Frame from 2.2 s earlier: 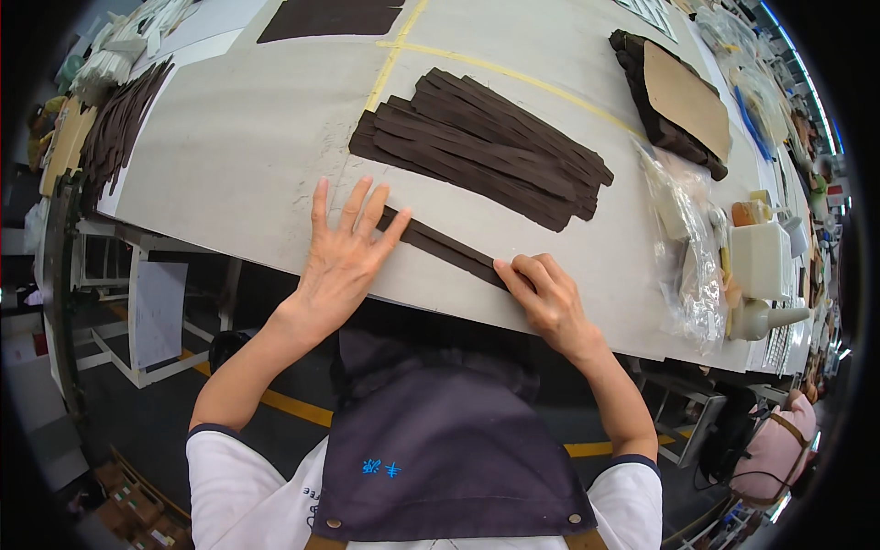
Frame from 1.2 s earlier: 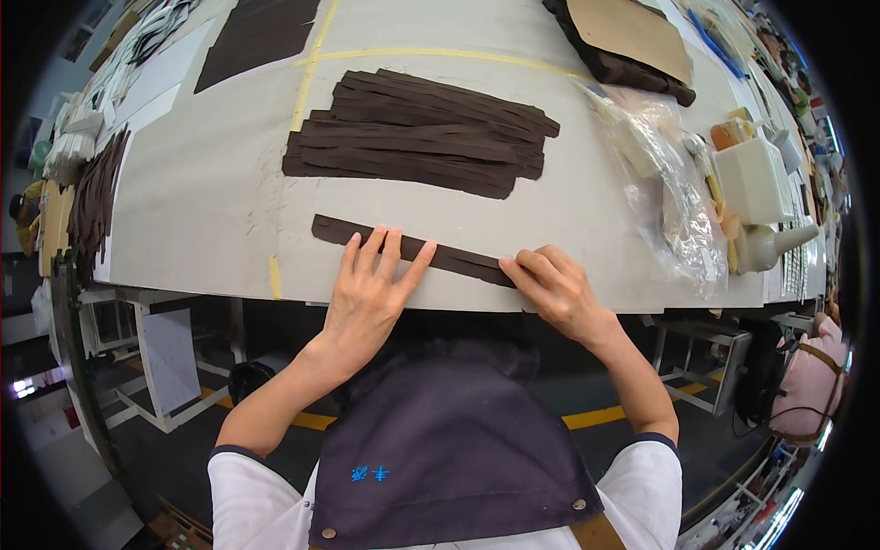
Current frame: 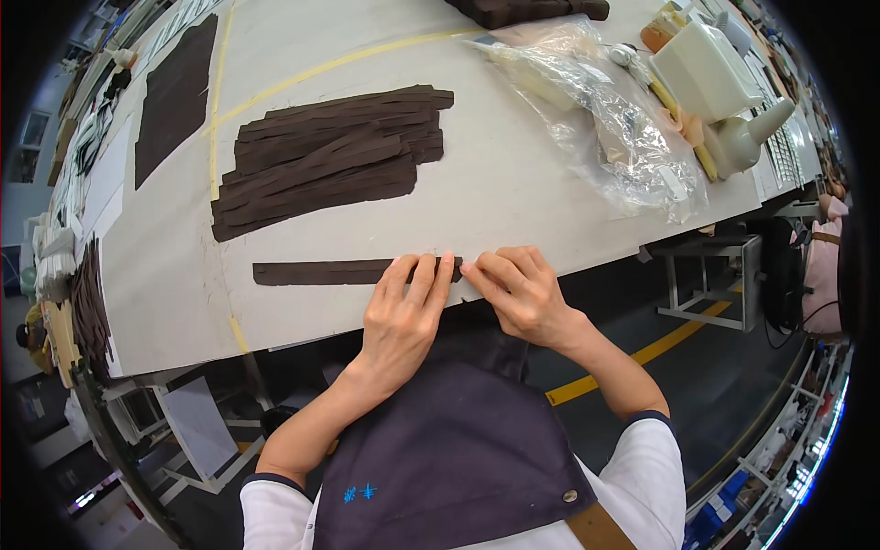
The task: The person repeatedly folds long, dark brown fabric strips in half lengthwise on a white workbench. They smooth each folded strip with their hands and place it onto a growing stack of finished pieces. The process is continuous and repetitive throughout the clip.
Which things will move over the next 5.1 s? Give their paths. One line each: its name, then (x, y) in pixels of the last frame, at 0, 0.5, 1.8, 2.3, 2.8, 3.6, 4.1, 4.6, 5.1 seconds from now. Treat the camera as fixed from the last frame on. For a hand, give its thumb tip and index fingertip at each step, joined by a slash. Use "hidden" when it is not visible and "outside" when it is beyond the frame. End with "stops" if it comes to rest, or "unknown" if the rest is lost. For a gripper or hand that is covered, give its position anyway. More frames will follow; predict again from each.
dark brown fabric strip: (360, 272) (357, 271) (356, 267) (314, 237) hidden hidden hidden hidden hidden
dark brown fabric strip: hidden hidden hidden hidden (178, 146) (245, 257) (347, 282) (348, 274) (339, 272)
left hand: (419, 293)/(448, 254) (421, 293)/(448, 256) (323, 270)/(310, 253) (278, 236)/(272, 228) (164, 156)/(163, 151) (262, 281)/(299, 236) (292, 296)/(295, 267) (278, 292)/(271, 264) (326, 326)/(283, 286)
right hand: (489, 286)/(469, 263) (494, 285)/(470, 261) (421, 271)/(392, 242) (389, 241)/(350, 223) (213, 125)/(214, 117) (282, 254)/(260, 245) (440, 304)/(420, 276) (295, 281)/(276, 261) (289, 273)/(276, 264)

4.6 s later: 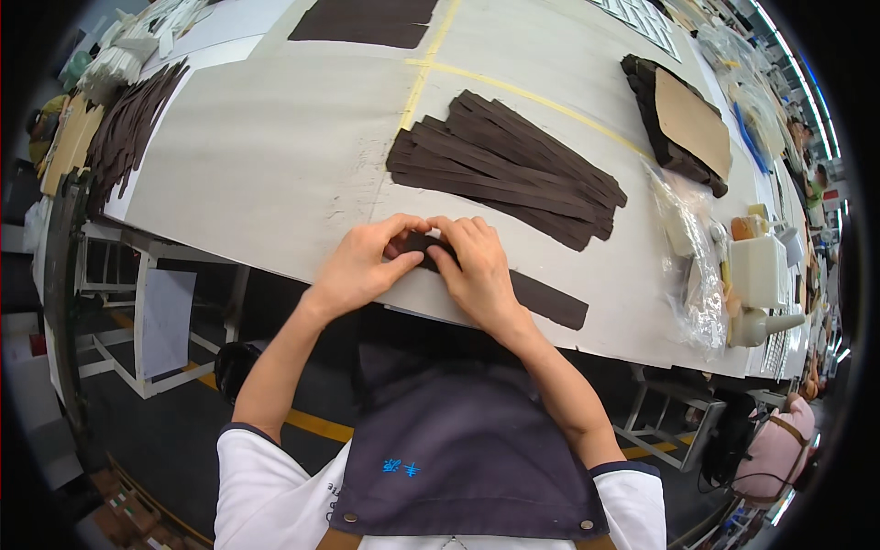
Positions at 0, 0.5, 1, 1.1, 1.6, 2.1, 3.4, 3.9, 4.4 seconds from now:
dark brown fabric strip: (498, 280) (494, 275) (495, 280) (495, 281) (489, 282) (489, 290) (482, 290) (485, 295) (488, 295)
left hand: (416, 256)/(423, 226) (441, 311)/(421, 253) (435, 307)/(413, 256) (434, 307)/(414, 256) (427, 306)/(412, 255) (393, 278)/(408, 240) (403, 290)/(463, 265) (442, 309)/(491, 282) (495, 333)/(537, 311)
right hand: (432, 255)/(432, 227) (431, 245)/(428, 229) (442, 258)/(423, 236) (443, 260)/(423, 237) (424, 273)/(417, 235) (519, 306)/(503, 273) (549, 337)/(543, 309) (555, 342)/(554, 318) (556, 347)/(559, 326)

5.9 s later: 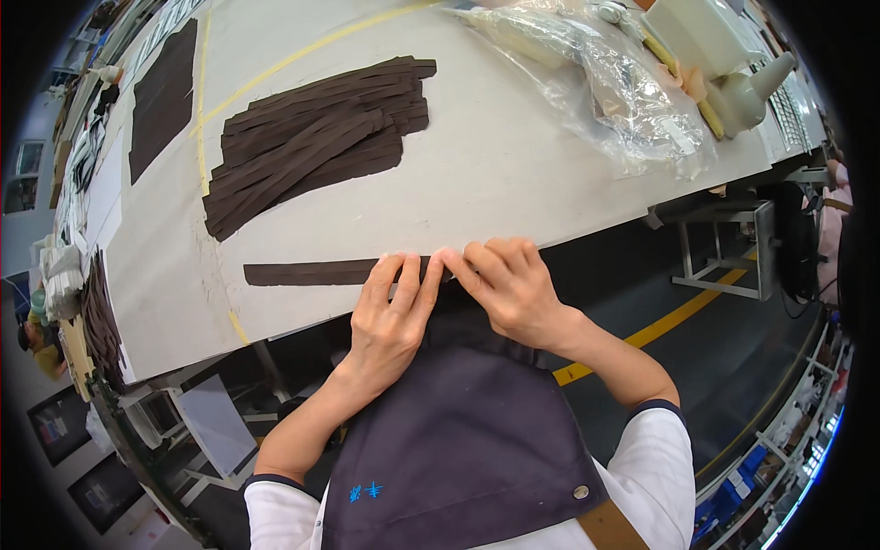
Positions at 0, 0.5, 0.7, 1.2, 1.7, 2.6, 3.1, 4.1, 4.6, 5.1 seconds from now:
dark brown fabric strip: hidden hidden hidden hidden hidden (172, 145) (178, 219) (347, 260) (335, 265) (334, 266)
left hand: (401, 286)/(439, 255) (413, 290)/(424, 252) (345, 293)/(346, 255) (255, 272)/(248, 244) (305, 280)/(291, 271) (171, 157)/(172, 151) (167, 147)/(168, 148) (291, 297)/(286, 255) (302, 318)/(270, 293) (320, 315)/(282, 290)
right hand: (479, 281)/(461, 257) (491, 279)/(464, 246) (500, 275)/(469, 246) (485, 258)/(451, 231) (391, 270)/(355, 248) (207, 117)/(206, 108) (212, 207)/(197, 210) (365, 276)/(341, 261) (286, 273)/(279, 269) (304, 278)/(270, 276)

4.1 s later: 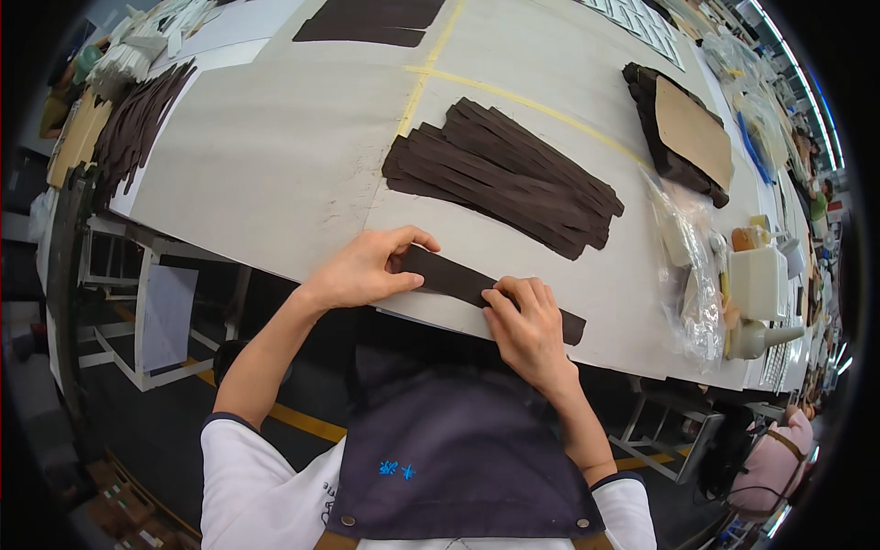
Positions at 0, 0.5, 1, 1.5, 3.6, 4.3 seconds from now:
dark brown fabric strip: (491, 291) (481, 289) (482, 290) (479, 292) (472, 298) (476, 301)
left hand: (417, 283)/(434, 246) (404, 305)/(398, 266) (421, 313)/(403, 269) (413, 311)/(396, 272) (392, 299)/(447, 270) (417, 310)/(476, 281)
right hand: (487, 311)/(487, 289) (419, 259)/(419, 252) (429, 274)/(407, 251) (419, 282)/(403, 254) (546, 333)/(535, 306) (555, 342)/(549, 319)

